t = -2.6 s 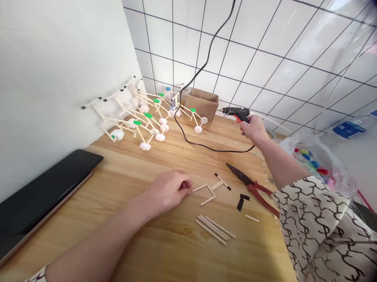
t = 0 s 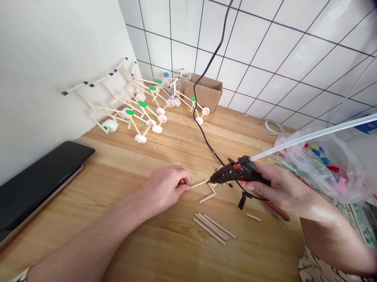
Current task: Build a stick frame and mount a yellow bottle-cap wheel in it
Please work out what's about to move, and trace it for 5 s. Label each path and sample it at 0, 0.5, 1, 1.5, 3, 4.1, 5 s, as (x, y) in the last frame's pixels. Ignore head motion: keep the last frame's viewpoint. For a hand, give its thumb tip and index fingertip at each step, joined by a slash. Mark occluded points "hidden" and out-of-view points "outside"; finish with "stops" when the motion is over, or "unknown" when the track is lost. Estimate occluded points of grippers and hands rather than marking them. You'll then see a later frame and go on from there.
black hot glue gun: (237, 171) (236, 171) (236, 170) (236, 170) (237, 168) (248, 183) (246, 183)
right hand: (245, 184)/(235, 177) (243, 183)/(236, 179) (242, 182)/(237, 179) (242, 181)/(240, 181) (243, 179)/(239, 178) (259, 194)/(253, 194) (256, 193)/(257, 197)

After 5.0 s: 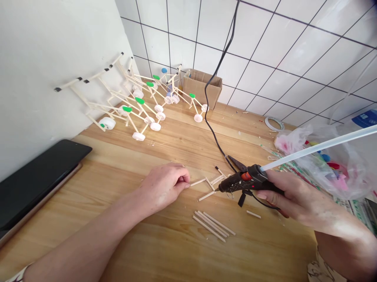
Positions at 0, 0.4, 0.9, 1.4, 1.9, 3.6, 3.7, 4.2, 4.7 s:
black hot glue gun: (246, 180) (245, 179) (248, 178) (245, 179) (245, 179) (259, 160) (263, 158) (276, 149) (282, 136)
right hand: (257, 191)/(257, 195) (256, 190)/(256, 193) (258, 190)/(253, 191) (255, 190)/(258, 193) (254, 189)/(259, 194) (268, 172)/(262, 175) (274, 171)/(264, 174) (289, 165)/(280, 169) (292, 149)/(278, 152)

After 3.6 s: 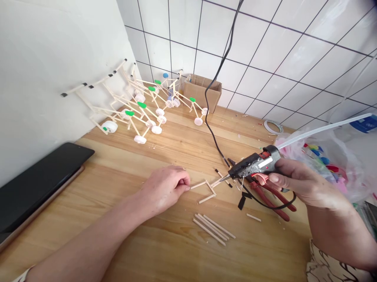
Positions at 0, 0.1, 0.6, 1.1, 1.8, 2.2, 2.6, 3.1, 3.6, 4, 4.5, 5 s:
black hot glue gun: (258, 163) (262, 161) (274, 152) (280, 140) (245, 110) (238, 116) (232, 122) (236, 126) stops
left hand: (187, 185)/(187, 190) (187, 186)/(186, 191) (186, 186)/(186, 191) (187, 186)/(187, 190) (185, 186)/(188, 189) (185, 187)/(188, 190) (186, 187)/(188, 191) (189, 189)/(188, 190) (194, 198)/(190, 201) (194, 202)/(192, 209) stops
right hand: (267, 175)/(261, 178) (272, 174)/(263, 177) (286, 168)/(278, 172) (289, 152)/(276, 155) (241, 117)/(240, 118) unknown

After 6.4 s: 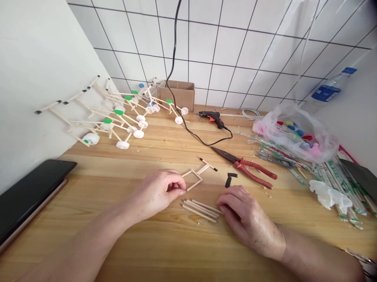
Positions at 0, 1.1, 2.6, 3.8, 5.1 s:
left hand: (182, 189)/(182, 195) (176, 179)/(175, 184) (177, 178)/(176, 182) (177, 178)/(176, 183) (171, 175)/(175, 181)
right hand: (226, 204)/(217, 209) (226, 205)/(218, 210) (226, 206)/(218, 211) (226, 205)/(218, 210) (229, 173)/(225, 173)

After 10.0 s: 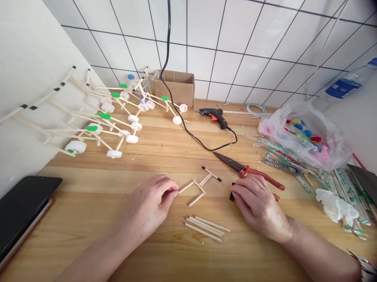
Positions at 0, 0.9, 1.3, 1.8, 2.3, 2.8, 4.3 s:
left hand: (174, 188)/(177, 195) (174, 188)/(177, 194) (174, 189)/(177, 195) (185, 199)/(187, 207) stops

